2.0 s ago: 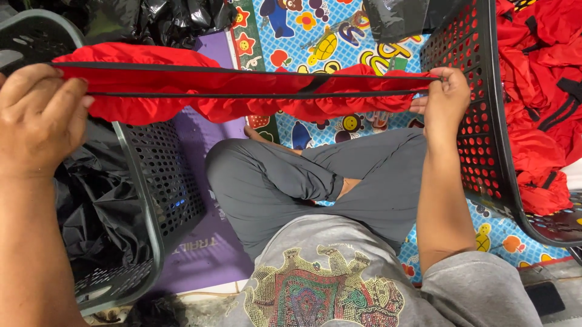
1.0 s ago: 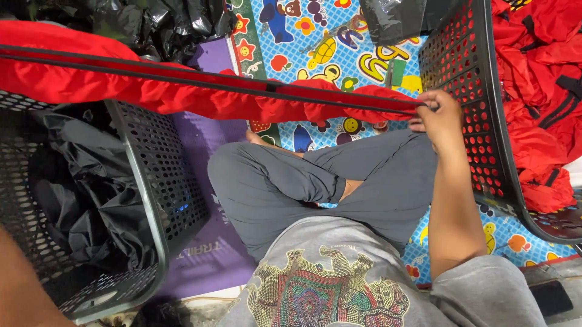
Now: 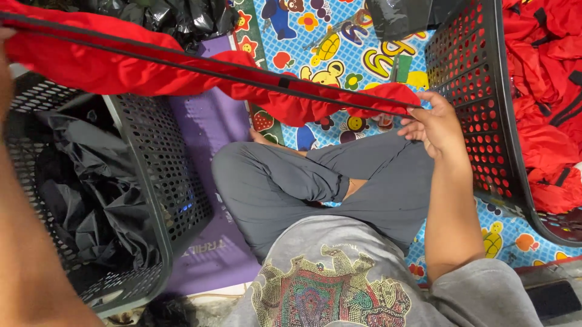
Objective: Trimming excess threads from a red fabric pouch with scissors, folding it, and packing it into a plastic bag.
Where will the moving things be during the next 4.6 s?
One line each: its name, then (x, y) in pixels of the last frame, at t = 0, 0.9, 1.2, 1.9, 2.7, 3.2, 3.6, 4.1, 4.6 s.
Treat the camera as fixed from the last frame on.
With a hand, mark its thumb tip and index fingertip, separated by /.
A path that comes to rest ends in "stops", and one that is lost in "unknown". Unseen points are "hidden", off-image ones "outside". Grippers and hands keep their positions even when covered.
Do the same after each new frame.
red fabric pouch with black trim: (209, 77) (330, 112) (353, 120) (343, 89) (322, 55) (356, 93) (372, 76) (386, 79) (339, 92)
left hand: (7, 41)/(19, 32) (340, 122)/(336, 81) (354, 111)/(351, 78) (284, 42)/(287, 23) outside (319, 37)/(318, 27) (344, 126)/(342, 82) (355, 122)/(354, 96) (292, 72)/(285, 55)
right hand: (413, 111)/(415, 96) (345, 107)/(349, 71) (357, 87)/(364, 75) (390, 92)/(402, 66) (415, 64)/(410, 62) (374, 68)/(391, 56) (394, 43)/(409, 38) (410, 14)/(421, 11) (406, 83)/(408, 83)

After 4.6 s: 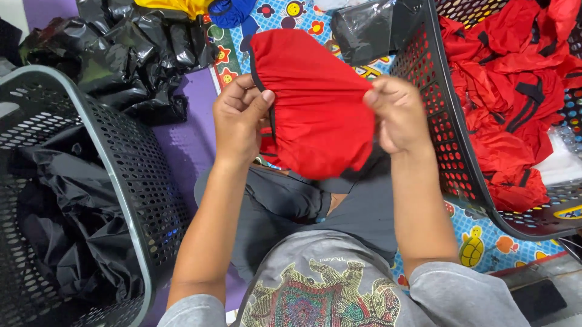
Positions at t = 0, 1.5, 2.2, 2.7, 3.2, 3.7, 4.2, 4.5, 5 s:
red fabric pouch with black trim: (311, 107) (296, 95) (324, 109) (304, 103) (307, 97) (302, 94) (305, 106) (301, 113) (305, 105)
left hand: (268, 92)/(262, 78) (230, 67)/(230, 56) (281, 111)/(278, 97) (256, 91)/(250, 81) (255, 92)/(239, 67) (288, 120)/(255, 72) (272, 103)/(270, 91) (255, 92)/(257, 90) (283, 120)/(262, 83)
right hand: (369, 96)/(371, 96) (362, 108)/(357, 95) (369, 70)/(374, 80) (365, 82)/(368, 85) (380, 86)/(372, 80) (351, 87)/(350, 77) (331, 129)/(330, 109) (345, 113)/(340, 104) (353, 94)/(345, 89)

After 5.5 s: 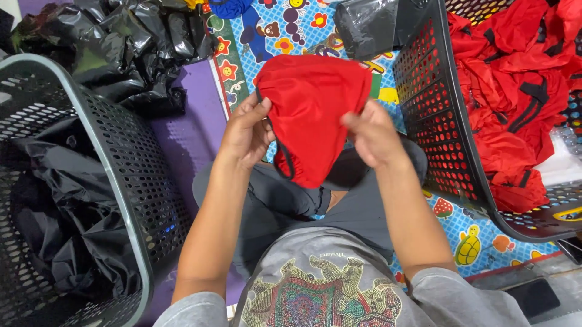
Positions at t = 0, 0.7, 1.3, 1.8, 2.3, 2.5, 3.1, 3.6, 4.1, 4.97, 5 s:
red fabric pouch with black trim: (311, 109) (303, 108) (307, 106) (301, 88) (298, 74) (295, 72) (249, 84) (220, 77) (185, 84) (303, 129) (305, 129)
left hand: (266, 102)/(271, 88) (245, 96)/(249, 88) (247, 94)/(235, 94) (291, 100)/(242, 61) (268, 89)/(255, 55) (249, 76)/(253, 40) (206, 35)/(204, 38) (163, 35)/(123, 15) (92, 49)/(74, 43) (265, 124)/(250, 103) (267, 125)/(254, 104)
right hand: (341, 118)/(344, 94) (376, 95)/(381, 80) (348, 104)/(354, 86) (334, 53)/(341, 57) (343, 23)/(340, 20) (354, 14)/(347, 14) (313, 109)/(315, 118) (274, 125)/(274, 131) (305, 117)/(307, 109) (350, 112)/(347, 100) (348, 113)/(345, 101)

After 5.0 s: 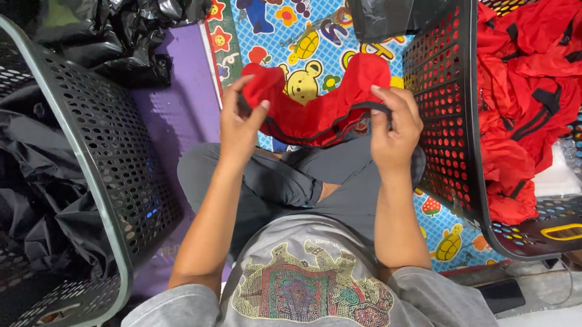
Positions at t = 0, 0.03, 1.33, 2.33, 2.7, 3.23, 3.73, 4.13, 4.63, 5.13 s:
red fabric pouch with black trim: (314, 114) (316, 114) (303, 113) (293, 117) (307, 52) (300, 58) (297, 71) (295, 74) (292, 81) (290, 80)
left hand: (269, 101)/(253, 74) (271, 102)/(258, 76) (319, 118)/(315, 96) (221, 87)/(228, 77) (221, 88)/(226, 76) (226, 62)/(231, 38) (246, 95)/(247, 83) (248, 104)/(237, 84) (254, 104)/(245, 88) (250, 107)/(242, 96)
right hand: (373, 101)/(372, 86) (370, 103)/(369, 87) (318, 112)/(311, 107) (356, 110)/(355, 75) (355, 103)/(359, 103) (362, 73)/(357, 45) (324, 103)/(327, 82) (304, 104)/(322, 80) (301, 100)/(312, 84) (289, 93)/(304, 77)

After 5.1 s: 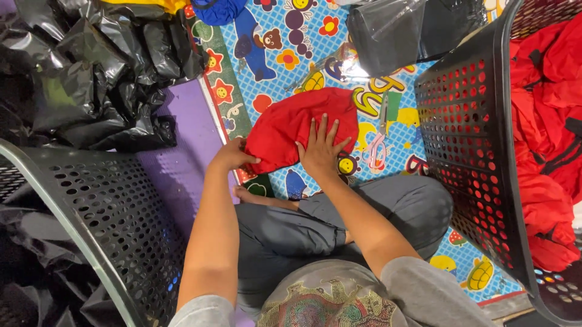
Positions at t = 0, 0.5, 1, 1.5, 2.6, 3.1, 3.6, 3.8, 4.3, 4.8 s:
red fabric pouch with black trim: (298, 125) (309, 124) (314, 118) (316, 119) (310, 122) (301, 123) (299, 125) (304, 123) (308, 121) (309, 116)
left hand: (258, 161)/(248, 145) (333, 89)/(324, 87) (340, 77)/(337, 80) (334, 60)/(333, 65) (323, 60)/(320, 63) (319, 68)/(308, 72) (280, 125)/(272, 114) (270, 117)/(264, 115) (264, 140)/(254, 132) (267, 147)/(261, 138)
right hand: (298, 140)/(313, 120) (296, 143)/(310, 121) (298, 138)/(309, 115) (296, 139)/(307, 118) (298, 146)/(308, 118) (298, 146)/(307, 119) (301, 141)/(311, 118) (305, 138)/(318, 115) (306, 138)/(322, 113) (308, 131)/(327, 105)

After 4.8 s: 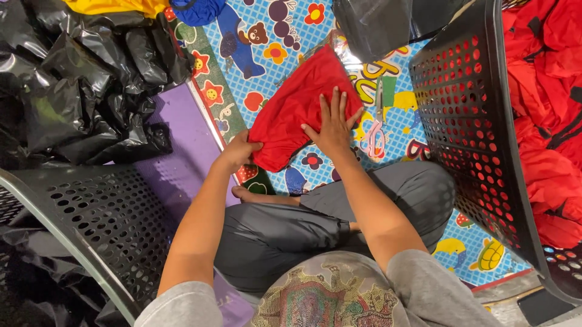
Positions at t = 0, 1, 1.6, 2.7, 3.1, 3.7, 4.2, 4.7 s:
red fabric pouch with black trim: (305, 107) (307, 100) (305, 100) (301, 107) (299, 107) (293, 109) (291, 107) (288, 108)
left hand: (265, 143)/(259, 135) (260, 128)/(262, 125) (268, 137)/(270, 130) (275, 134)/(264, 116) (259, 134)/(261, 118) (252, 133)/(257, 123) (271, 146)/(268, 111) (264, 157)/(275, 139)
right hand: (304, 124)/(322, 95) (286, 148)/(277, 132) (302, 139)/(307, 133) (310, 134)/(322, 120) (315, 132)/(321, 122) (313, 126)/(317, 123) (301, 143)/(304, 136) (290, 170)/(290, 149)

